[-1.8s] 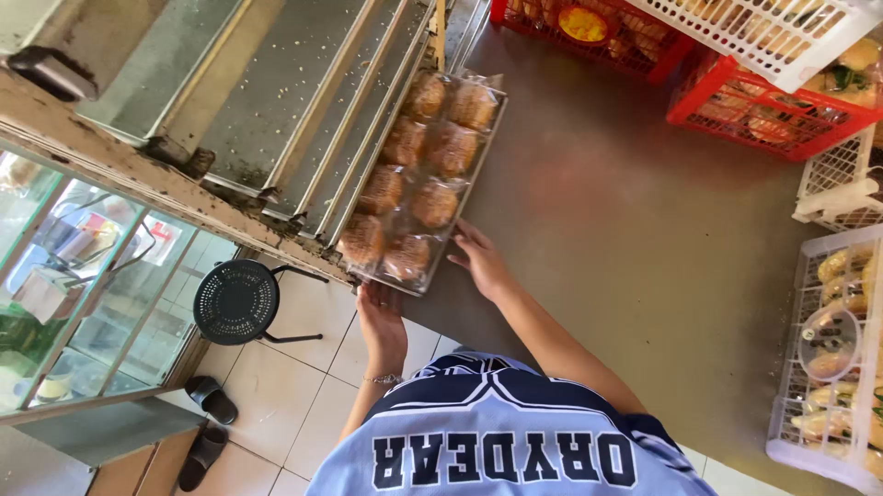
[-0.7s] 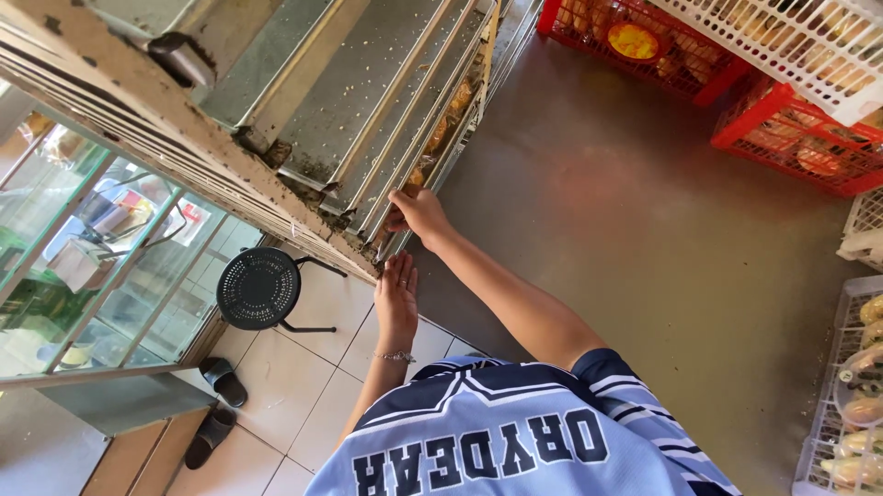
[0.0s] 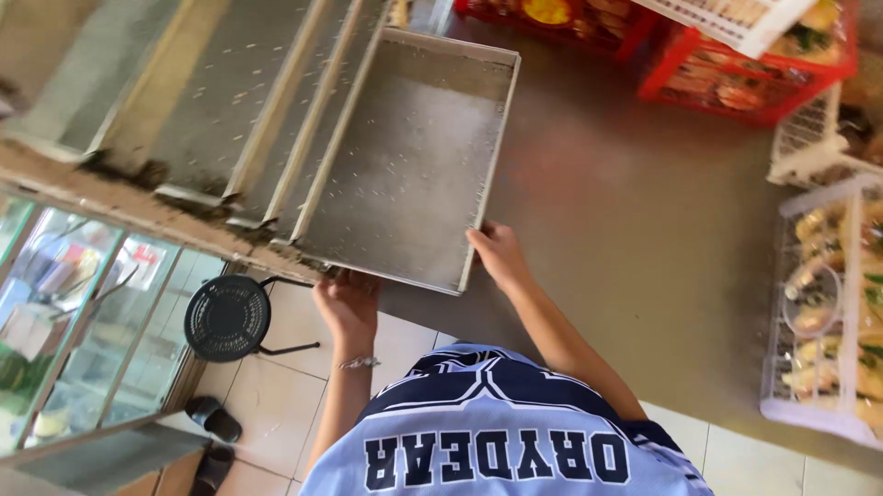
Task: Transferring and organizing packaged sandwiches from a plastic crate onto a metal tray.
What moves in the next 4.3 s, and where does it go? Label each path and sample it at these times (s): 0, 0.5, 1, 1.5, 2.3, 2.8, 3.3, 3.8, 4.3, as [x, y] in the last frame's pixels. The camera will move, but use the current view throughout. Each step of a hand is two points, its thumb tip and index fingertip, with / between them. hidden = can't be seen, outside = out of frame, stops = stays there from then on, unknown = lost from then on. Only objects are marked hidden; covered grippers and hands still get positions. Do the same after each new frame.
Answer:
large metal baking tray with crumbs: [403, 163] [482, 182] [559, 216] [569, 252] [596, 266] [604, 261] stops
wrapped sandwich bun with green logo: [862, 369] [862, 369] [862, 369] [862, 369] [862, 369] [862, 369] [882, 371] outside outside
left hand: [322, 276]/[348, 257] [369, 262]/[387, 249] [497, 311]/[498, 313] [499, 335]/[502, 338] [509, 343]/[514, 368] [788, 373]/[767, 340] [866, 394]/outside outside outside
right hand: [469, 230]/[463, 234] [640, 277]/[638, 285] [757, 329]/[756, 337] [744, 343]/[746, 346] [751, 380]/[771, 351] outside outside outside outside

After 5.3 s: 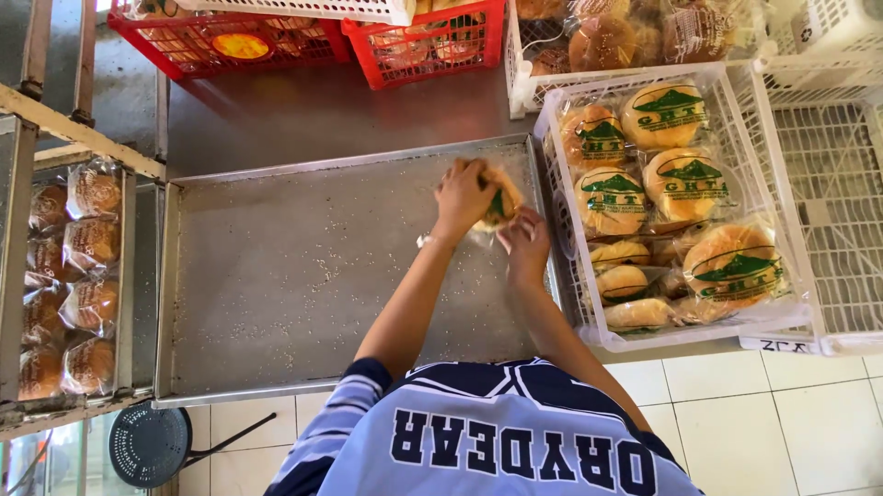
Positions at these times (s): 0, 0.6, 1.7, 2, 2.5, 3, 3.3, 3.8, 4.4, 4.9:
wrapped sandwich bun with green logo: [494, 197] [501, 171] [520, 158] stops
wrapped sandwich bun with green logo: [731, 269] [731, 269] [731, 269] [759, 245] [749, 240] [745, 237] [738, 236] [749, 235] [736, 222] [725, 215]
left hand: [493, 182]/[483, 165] [502, 196]/[484, 165] [661, 216]/[666, 170] [721, 282]/[727, 225] [704, 283]/[713, 226] [705, 282]/[717, 223] [702, 278]/[715, 216] [699, 249]/[711, 198] [687, 205]/[693, 185] [698, 215]/[698, 207]
right hand: [510, 223]/[518, 209] [511, 222]/[518, 199] [714, 275]/[708, 264] [788, 255]/[811, 241] [773, 240]/[798, 240] [771, 238]/[794, 241] [771, 236]/[790, 241] [795, 250]/[815, 241] [767, 266]/[760, 259] [749, 261]/[734, 258]

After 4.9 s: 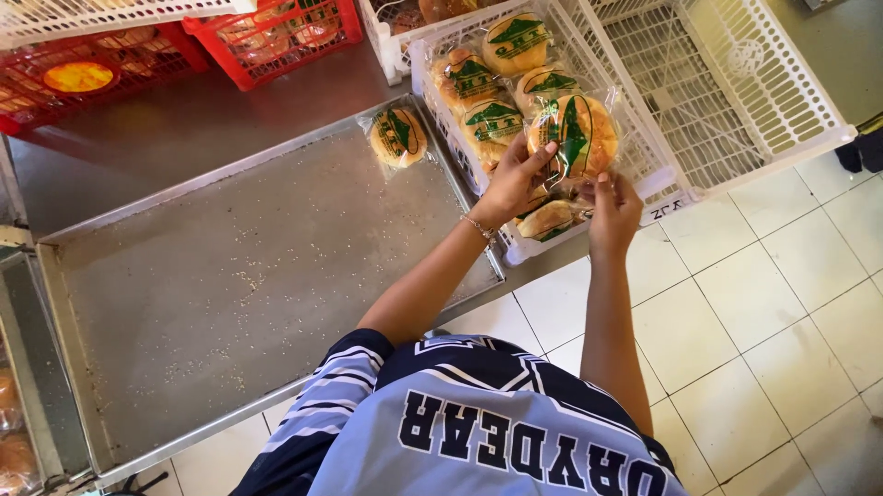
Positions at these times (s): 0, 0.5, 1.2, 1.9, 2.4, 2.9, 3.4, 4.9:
wrapped sandwich bun with green logo: [573, 138] [473, 165] [411, 208] stops
wrapped sandwich bun with green logo: [548, 88] [548, 88] [548, 88] [548, 88] [548, 88] [557, 110] [566, 98] [443, 239]
left hand: [551, 144]/[552, 138] [455, 173]/[423, 140] [430, 229]/[385, 196] [426, 208]/[397, 177] [539, 168]/[540, 128] [548, 138]/[530, 93] [561, 136]/[549, 90] [411, 230]/[402, 221]
right hand: [604, 172]/[596, 174] [508, 203]/[521, 177] [450, 250]/[451, 219] [464, 306]/[441, 282] [603, 160]/[596, 146] [590, 129]/[597, 107] [583, 120]/[587, 122] [464, 274]/[465, 232]

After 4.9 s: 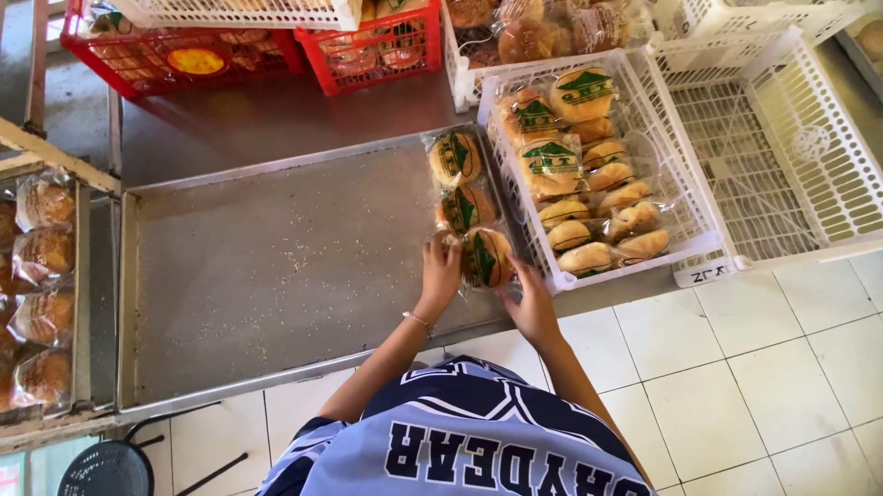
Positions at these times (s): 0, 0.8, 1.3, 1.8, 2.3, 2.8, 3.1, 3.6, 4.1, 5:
wrapped sandwich bun with green logo: [486, 256] [485, 274] stops
wrapped sandwich bun with green logo: [549, 165] [549, 165] [549, 165] [549, 165] [548, 168] [547, 164] [549, 158] [561, 150] [530, 126] [426, 179]
left hand: [455, 242]/[447, 233] [482, 281]/[456, 256] [464, 289]/[457, 259] [532, 179]/[524, 146] [531, 134]/[516, 106] [523, 131]/[516, 106] [528, 134]/[525, 131] [544, 132]/[533, 123] [494, 127]/[489, 114] [411, 178]/[392, 164]
right hand: [499, 293]/[509, 253] [486, 312]/[496, 279] [472, 342]/[459, 317] [604, 168]/[598, 157] [567, 149]/[578, 145] [574, 141]/[578, 131] [576, 139]/[576, 138] [600, 130]/[596, 127] [578, 124]/[580, 123] [444, 194]/[448, 190]

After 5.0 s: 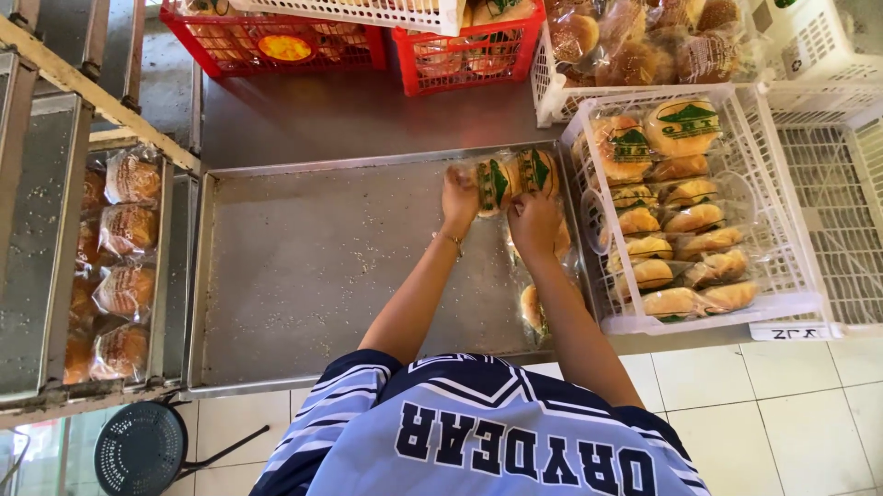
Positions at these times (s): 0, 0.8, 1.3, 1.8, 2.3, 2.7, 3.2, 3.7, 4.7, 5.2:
wrapped sandwich bun with green logo: [620, 146] [620, 146] [620, 146] [620, 143] [623, 143] [634, 142] [644, 130] [587, 160] [469, 259] [480, 237]
left hand: [469, 181]/[450, 163] [490, 203]/[467, 177] [566, 160]/[555, 135] [604, 132]/[602, 87] [606, 103]/[606, 104] [642, 109]/[639, 99] [626, 99]/[620, 81] [567, 112]/[583, 98] [479, 218]/[464, 210] [494, 241]/[483, 215]
right hand: [511, 205]/[516, 202] [502, 215]/[506, 199] [590, 186]/[592, 171] [650, 173]/[661, 162] [634, 175]/[648, 155] [639, 176]/[650, 154] [669, 156]/[676, 142] [617, 167]/[618, 184] [485, 261]/[484, 263] [492, 266]/[487, 251]

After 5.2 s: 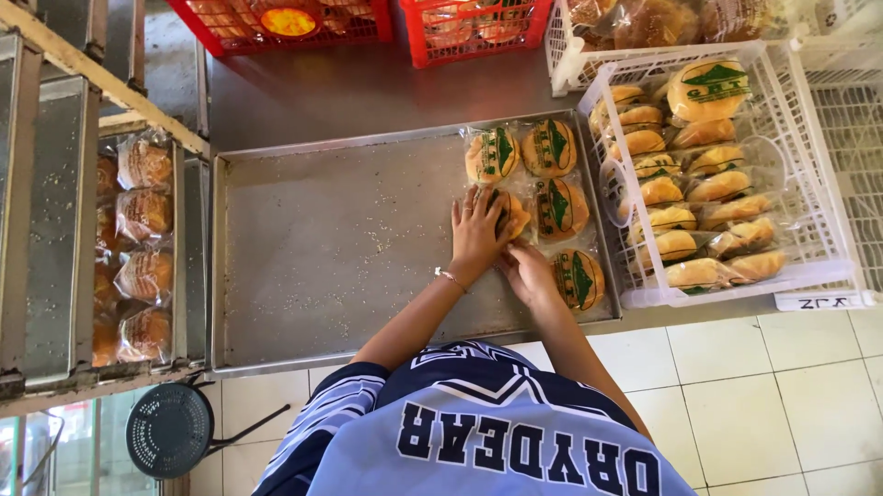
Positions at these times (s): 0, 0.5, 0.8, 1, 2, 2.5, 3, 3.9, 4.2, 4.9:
wrapped sandwich bun with green logo: [709, 88] [709, 88] [709, 88] [709, 88] [700, 93] [703, 117] [627, 143] [499, 301] stops
left hand: [514, 220]/[502, 193] [516, 219]/[500, 191] [549, 203]/[541, 168] [607, 172]/[606, 130] [691, 121]/[677, 89] [688, 106]/[671, 101] [601, 130]/[604, 120] [493, 298]/[473, 271] [491, 306]/[464, 267] [482, 306]/[473, 265]
right hand: [510, 245]/[506, 231] [560, 264]/[550, 237] [684, 222]/[677, 194] [735, 189]/[735, 167] [737, 124]/[751, 114] [751, 121]/[722, 127] [643, 177]/[631, 184] [512, 320]/[529, 276] [507, 317]/[526, 276] [509, 308]/[521, 278]

